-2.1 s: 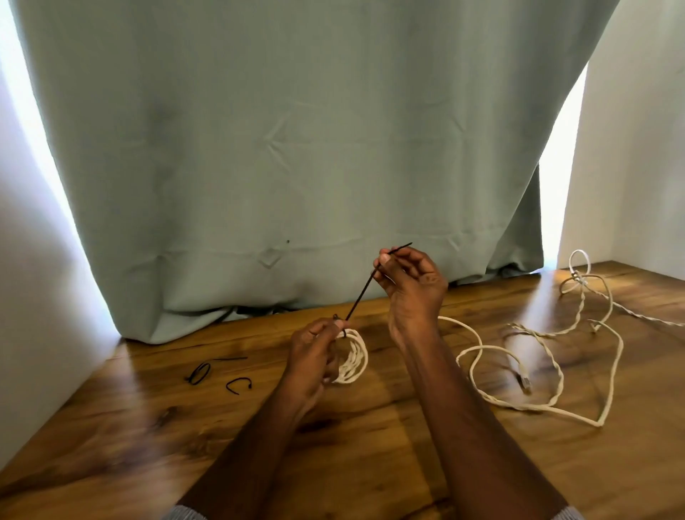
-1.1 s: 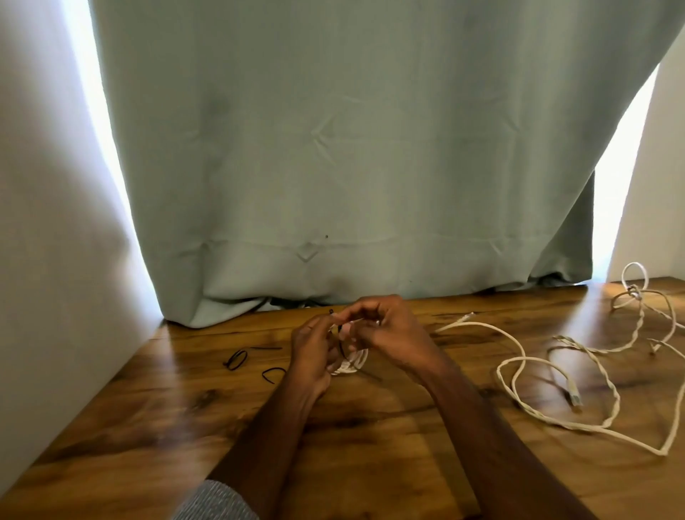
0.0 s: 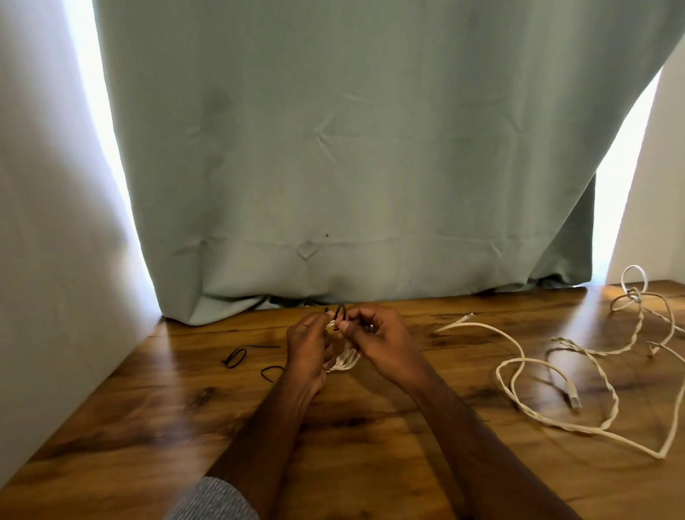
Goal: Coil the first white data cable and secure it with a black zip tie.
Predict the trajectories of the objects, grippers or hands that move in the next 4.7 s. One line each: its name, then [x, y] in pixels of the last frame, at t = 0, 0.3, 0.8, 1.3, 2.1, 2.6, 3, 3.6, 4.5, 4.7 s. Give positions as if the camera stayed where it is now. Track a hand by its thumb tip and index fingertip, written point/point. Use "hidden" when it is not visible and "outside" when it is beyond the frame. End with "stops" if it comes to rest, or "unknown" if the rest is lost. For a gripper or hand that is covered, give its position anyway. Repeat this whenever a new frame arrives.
coiled white data cable: [345, 356] [339, 344] [353, 356] [361, 349] [380, 365] [391, 372] [392, 372] [380, 365] [353, 368] [355, 365]
black zip tie: [340, 314] [341, 329] [349, 321] [362, 326] [377, 330] [395, 326] [395, 320] [376, 321] [343, 327] [350, 340]
left hand: [331, 317]/[336, 322] [331, 315]/[339, 317] [344, 314]/[352, 319] [356, 319]/[364, 325] [372, 328]/[382, 337] [385, 335]/[396, 344] [384, 336]/[396, 344] [369, 331]/[374, 335] [342, 326]/[348, 329] [342, 327]/[347, 330]
right hand: [342, 322]/[338, 329] [344, 349]/[336, 348] [357, 329]/[354, 325] [358, 336]/[349, 326] [383, 320]/[383, 307] [395, 317]/[396, 318] [400, 300]/[402, 301] [376, 298]/[377, 295] [342, 344]/[337, 339] [350, 341]/[351, 316]

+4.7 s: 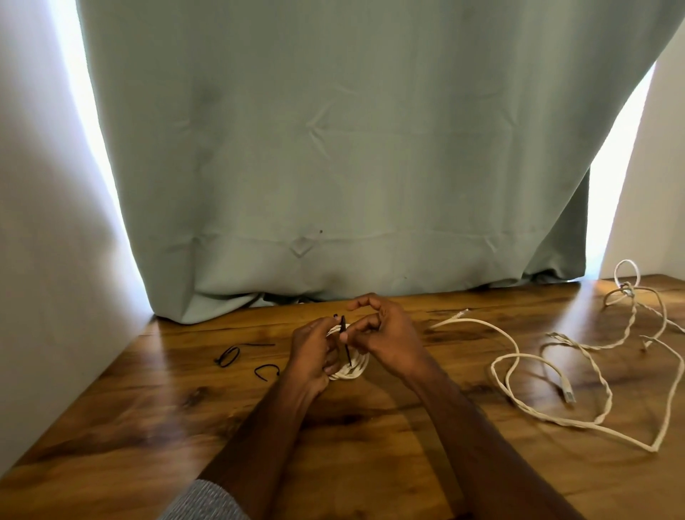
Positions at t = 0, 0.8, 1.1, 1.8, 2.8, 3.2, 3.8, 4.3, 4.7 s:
coiled white data cable: [350, 362] [352, 355] [359, 358] [375, 367] [380, 371] [382, 372] [373, 367] stops
black zip tie: [345, 337] [351, 329] [355, 332] [373, 334] [389, 318] [390, 322] [372, 332] stops
left hand: [337, 324]/[342, 327] [344, 322]/[352, 326] [351, 322]/[357, 331] [371, 330]/[379, 338] [386, 326]/[398, 326] [386, 328]/[393, 329] [371, 328]/[377, 329] stops
right hand: [345, 338]/[346, 313] [349, 335]/[359, 317] [355, 349]/[344, 334] [371, 333]/[370, 326] [391, 305]/[388, 317] [391, 310]/[388, 318] [381, 319]/[376, 311] [378, 324]/[372, 318] [375, 326]/[369, 318]

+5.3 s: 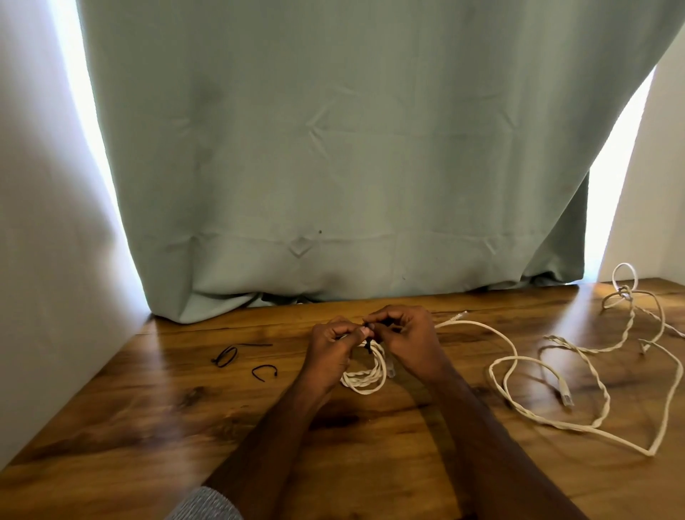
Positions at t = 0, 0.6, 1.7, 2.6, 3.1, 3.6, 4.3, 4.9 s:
coiled white data cable: [367, 370] [367, 369] [371, 353] [355, 348] [358, 338] [357, 354] [310, 353] [134, 397]
black zip tie: [368, 337] [368, 337] [376, 321] [373, 332] [368, 336] [361, 364] [311, 378] [124, 415]
left hand: [364, 331]/[369, 333] [364, 328]/[369, 332] [374, 334]/[376, 330] [371, 344]/[376, 339] [376, 354]/[377, 359] [363, 361]/[358, 351] [288, 376]/[292, 362] [37, 448]/[50, 452]
right hand: [371, 325]/[365, 318] [367, 321]/[362, 321] [385, 292]/[379, 300] [369, 333]/[366, 334] [365, 342]/[362, 344] [364, 377]/[360, 357] [314, 382]/[310, 381] [116, 430]/[118, 424]

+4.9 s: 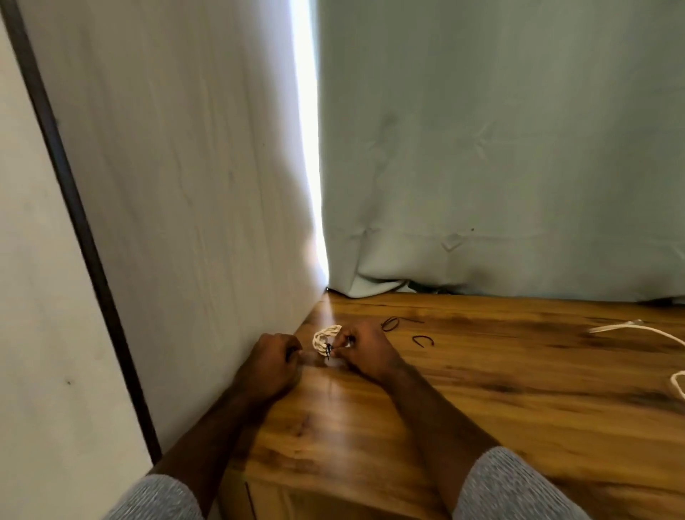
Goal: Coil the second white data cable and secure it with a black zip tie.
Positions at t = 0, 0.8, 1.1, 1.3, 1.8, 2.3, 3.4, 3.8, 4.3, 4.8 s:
coiled white data cable: [327, 341] [345, 342] stops
twisted white data cable: [678, 382] [678, 382] [678, 382] [678, 382] outside [680, 332] outside outside outside [652, 326]
left hand: [297, 352]/[300, 358] [545, 348]/[544, 354] [622, 359]/[625, 363] [642, 363]/[645, 355] [637, 346]/[655, 342] [570, 317]/[577, 306] [549, 314]/[558, 315] [527, 301]/[538, 315] [525, 288]/[550, 321] [504, 265]/[531, 268]
right hand: [331, 354]/[332, 351] [576, 360]/[573, 357] outside outside outside [680, 355]/[678, 328] [554, 332]/[552, 318] [585, 296]/[586, 303] [558, 292]/[555, 292] [540, 344]/[529, 319]

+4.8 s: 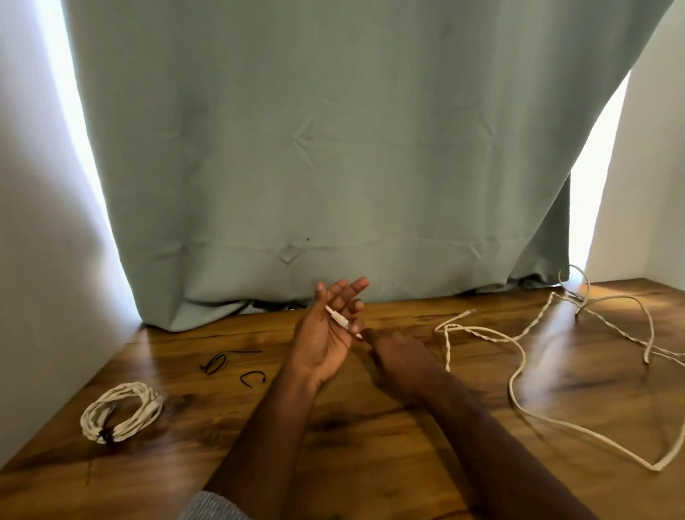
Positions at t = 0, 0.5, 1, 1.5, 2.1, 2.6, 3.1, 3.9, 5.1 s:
twisted white data cable: [447, 338] [427, 335] [481, 361] [494, 372] [442, 343] [484, 351] [468, 324] [510, 374] [453, 303]
smooth white data cable: [655, 467] [655, 467] [655, 467] [655, 467] [655, 467] outside [657, 478] stops
left hand: [325, 282]/[353, 282] [332, 295]/[325, 289] [355, 309]/[375, 357] [365, 320]/[371, 350] [370, 321]/[377, 352] [379, 307]/[393, 333] [379, 317]/[397, 341] [379, 314]/[394, 335] [301, 258]/[327, 247]
right hand: [370, 361]/[361, 334] [356, 381]/[361, 372] [375, 321]/[378, 307] [386, 319]/[393, 274] [468, 376]/[492, 323] [477, 390]/[469, 381] [429, 349]/[414, 317] [391, 320]/[387, 302] [380, 317]/[391, 319]

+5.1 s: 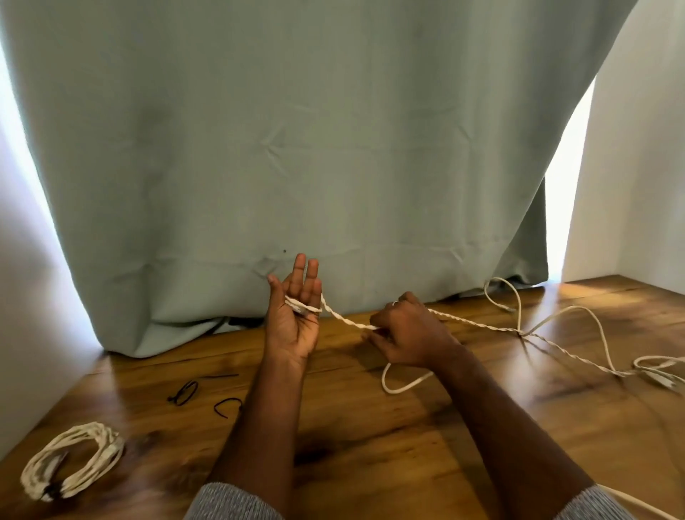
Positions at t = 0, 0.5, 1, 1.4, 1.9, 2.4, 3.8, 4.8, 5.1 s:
twisted white data cable: [439, 314] [423, 298] [429, 317] [393, 333] [381, 333] [383, 334] [345, 344] [375, 338] [366, 332]
left hand: [276, 273]/[305, 261] [261, 265]/[294, 254] [298, 277]/[300, 270] [375, 315]/[390, 372] [381, 315]/[375, 351] [377, 317]/[369, 346] [340, 295]/[336, 280] [365, 313]/[373, 335] [358, 305]/[370, 338]
right hand: [364, 333]/[375, 334] [362, 332]/[368, 339] [361, 348]/[379, 350] [379, 323]/[387, 318] [388, 324]/[375, 319] [383, 313]/[374, 326] [361, 343]/[343, 329] [378, 314]/[373, 323] [372, 315]/[367, 316]

